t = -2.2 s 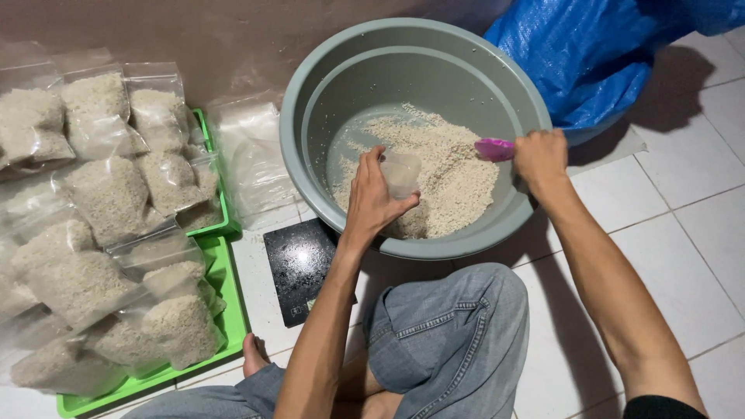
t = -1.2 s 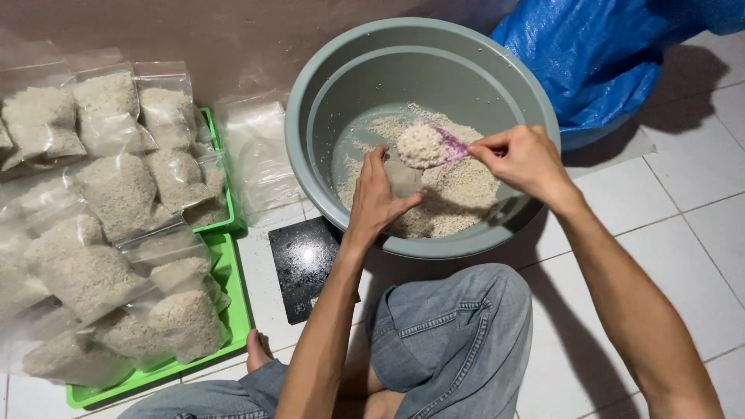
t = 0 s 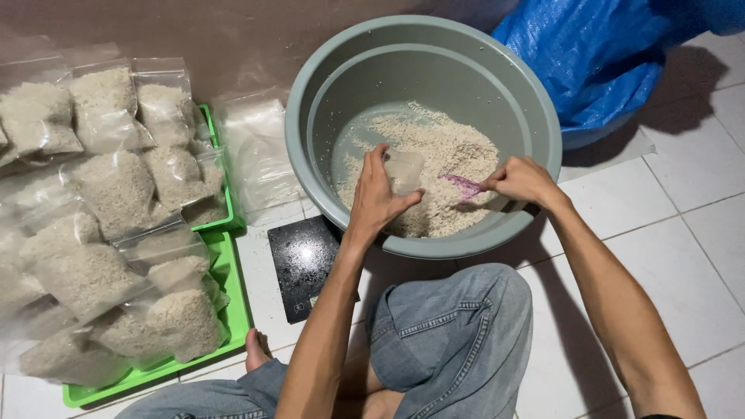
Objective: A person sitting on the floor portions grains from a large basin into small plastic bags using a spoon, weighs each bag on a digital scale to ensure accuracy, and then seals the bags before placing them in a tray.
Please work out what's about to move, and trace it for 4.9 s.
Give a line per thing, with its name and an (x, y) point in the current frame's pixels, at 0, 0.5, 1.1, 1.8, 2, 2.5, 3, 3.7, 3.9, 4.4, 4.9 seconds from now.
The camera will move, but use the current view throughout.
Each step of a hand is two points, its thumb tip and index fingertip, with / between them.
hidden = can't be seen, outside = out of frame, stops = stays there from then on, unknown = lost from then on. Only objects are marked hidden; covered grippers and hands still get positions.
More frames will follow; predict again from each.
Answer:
purple plastic spoon: (474, 186) (466, 143) (485, 129) (475, 177) (480, 165) (449, 154) (484, 148) (489, 172) stops
clear zip bag of grains: (404, 176) (405, 177) (405, 173) (408, 175) (409, 176) (410, 178) (411, 177) (387, 181) (383, 184) (385, 191) (386, 154)
left hand: (425, 194)/(389, 145) (430, 192)/(387, 142) (430, 192)/(388, 144) (421, 204)/(391, 149) (421, 201)/(388, 145) (422, 200)/(390, 148) (425, 204)/(390, 145) (337, 177)/(345, 145) (332, 180)/(332, 148) (336, 176)/(340, 155) (405, 195)/(353, 121)
right hand: (488, 187)/(488, 191) (484, 150)/(485, 145) (501, 139)/(503, 133) (487, 177)/(487, 181) (495, 171)/(492, 167) (467, 162)/(468, 157) (501, 157)/(502, 151) (406, 172)/(410, 177) (416, 177)/(415, 180) (425, 183)/(419, 185) (392, 161)/(394, 164)

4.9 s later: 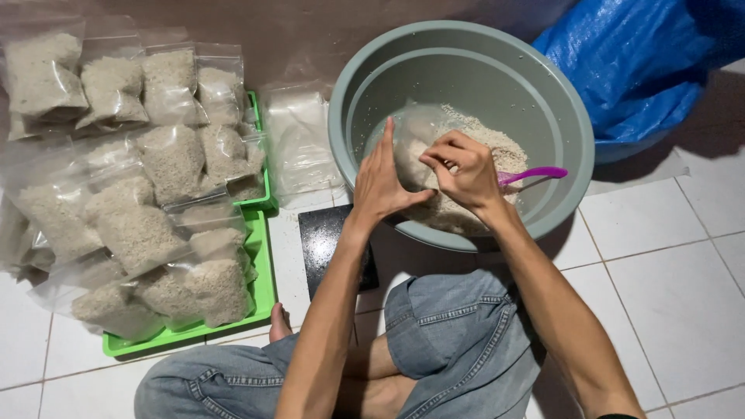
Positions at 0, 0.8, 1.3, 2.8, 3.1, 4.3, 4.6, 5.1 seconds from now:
purple plastic spoon: (517, 177) (507, 164) (495, 180) (474, 156) (473, 159) (468, 162) (478, 164) (514, 168)
clear zip bag of grains: (417, 149) (420, 186) (420, 186) (425, 177) stops
left hand: (430, 191)/(388, 116) (421, 217)/(417, 155) (425, 213)/(413, 154) (432, 201)/(409, 147) (432, 200)/(408, 147) (433, 201)/(409, 149) (432, 201)/(410, 148) (412, 201)/(414, 148)
right hand: (423, 156)/(425, 158) (526, 159)/(526, 165) (508, 180)/(511, 191) (495, 164)/(491, 163) (492, 165)/(490, 165) (486, 166)/(490, 172) (497, 172)/(488, 168) (473, 178)/(471, 153)

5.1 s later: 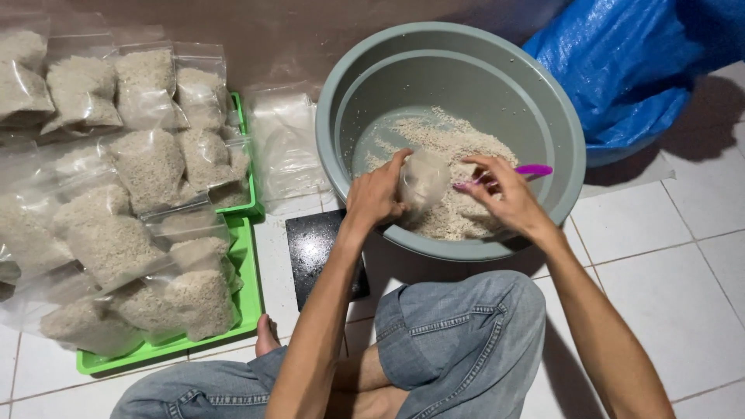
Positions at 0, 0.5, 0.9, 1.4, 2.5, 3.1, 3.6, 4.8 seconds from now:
clear zip bag of grains: (423, 183) (420, 178) (412, 185) (408, 183) (301, 256) (315, 244) (323, 240) (323, 240)
left hand: (404, 206)/(407, 153) (364, 176)/(367, 142) (363, 168)/(368, 143) (381, 173)/(384, 138) (270, 264)/(273, 259) (286, 258)/(287, 245) (279, 269)/(280, 247) (283, 271)/(286, 255)
right hand: (467, 185)/(464, 159) (443, 155)/(436, 161) (452, 171)/(438, 173) (433, 178)/(432, 179) (332, 242)/(319, 250) (341, 240)/(348, 213) (358, 245)/(353, 220) (355, 246)/(361, 227)

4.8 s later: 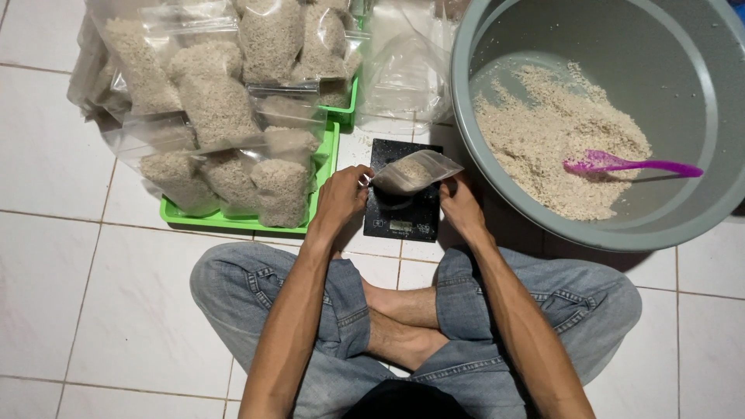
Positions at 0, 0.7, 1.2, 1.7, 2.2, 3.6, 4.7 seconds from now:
clear zip bag of grains: (412, 173) (398, 187) (372, 199) (371, 197) (370, 193) (374, 191) (369, 186)
left hand: (364, 192)/(372, 179) (391, 185)/(392, 177) (368, 159)/(370, 157) (360, 154)/(360, 154) (355, 151)/(354, 152) (374, 157)/(373, 160) (354, 149)/(353, 147)
right hand: (440, 192)/(449, 176) (408, 184)/(409, 177) (363, 165)/(374, 151) (367, 154)/(377, 156) (366, 153)/(375, 151) (367, 162)/(377, 154) (390, 148)/(393, 153)

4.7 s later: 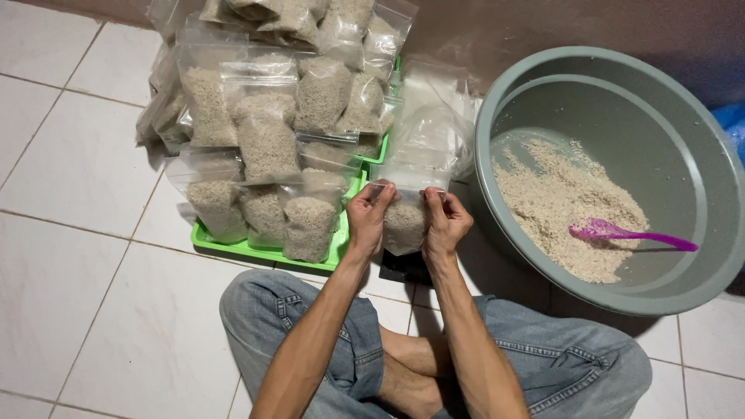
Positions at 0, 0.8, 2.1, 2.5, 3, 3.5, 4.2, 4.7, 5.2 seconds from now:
clear zip bag of grains: (404, 221) (403, 220) (438, 205) (426, 206) (417, 203) (314, 115) (318, 127) (323, 120) (314, 140)
left hand: (395, 186)/(393, 184) (398, 187)/(397, 186) (444, 238)/(414, 194) (433, 241)/(393, 196) (431, 239)/(388, 195) (337, 140)/(284, 111) (351, 140)/(320, 100) (345, 144)/(330, 108) (397, 216)/(404, 195)
right hand: (428, 189)/(429, 194) (411, 198)/(419, 198) (424, 233)/(436, 220) (417, 258)/(429, 220) (417, 255)/(427, 213) (414, 248)/(414, 219) (412, 250)/(408, 225) (412, 249)/(408, 224) (415, 245)/(412, 222)

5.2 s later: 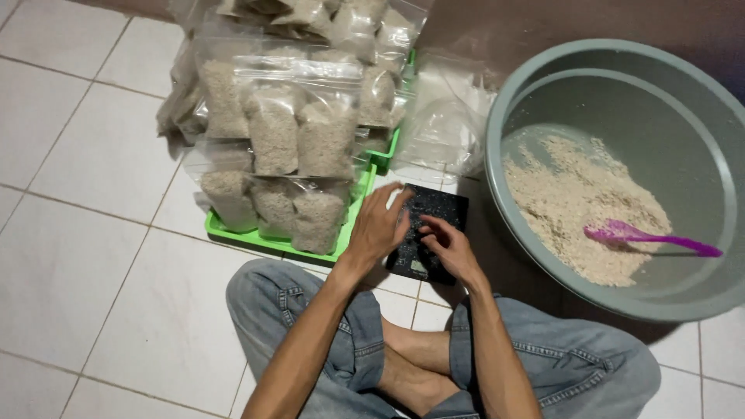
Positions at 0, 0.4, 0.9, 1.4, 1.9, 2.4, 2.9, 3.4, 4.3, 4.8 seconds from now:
empty clear zip bag: hidden hidden hidden (443, 117) (426, 196) (438, 239) (442, 238) (444, 236) (458, 227) (449, 227)
left hand: (405, 212)/(412, 191) (412, 238)/(417, 233) (416, 229)/(421, 228) (415, 228)/(419, 229) (430, 253)/(412, 182) (450, 280)/(437, 192) (451, 282)/(444, 195) (440, 277)/(450, 202) (453, 259)/(456, 222) (435, 229)/(444, 221)
right hand: (423, 241)/(422, 217) (436, 222)/(430, 209) (435, 147)/(435, 135) (434, 148)/(435, 148) (439, 222)/(444, 220) (451, 229)/(447, 224) (455, 228)/(448, 220) (459, 228)/(448, 224) (444, 224)/(453, 230) (439, 216)/(446, 227)

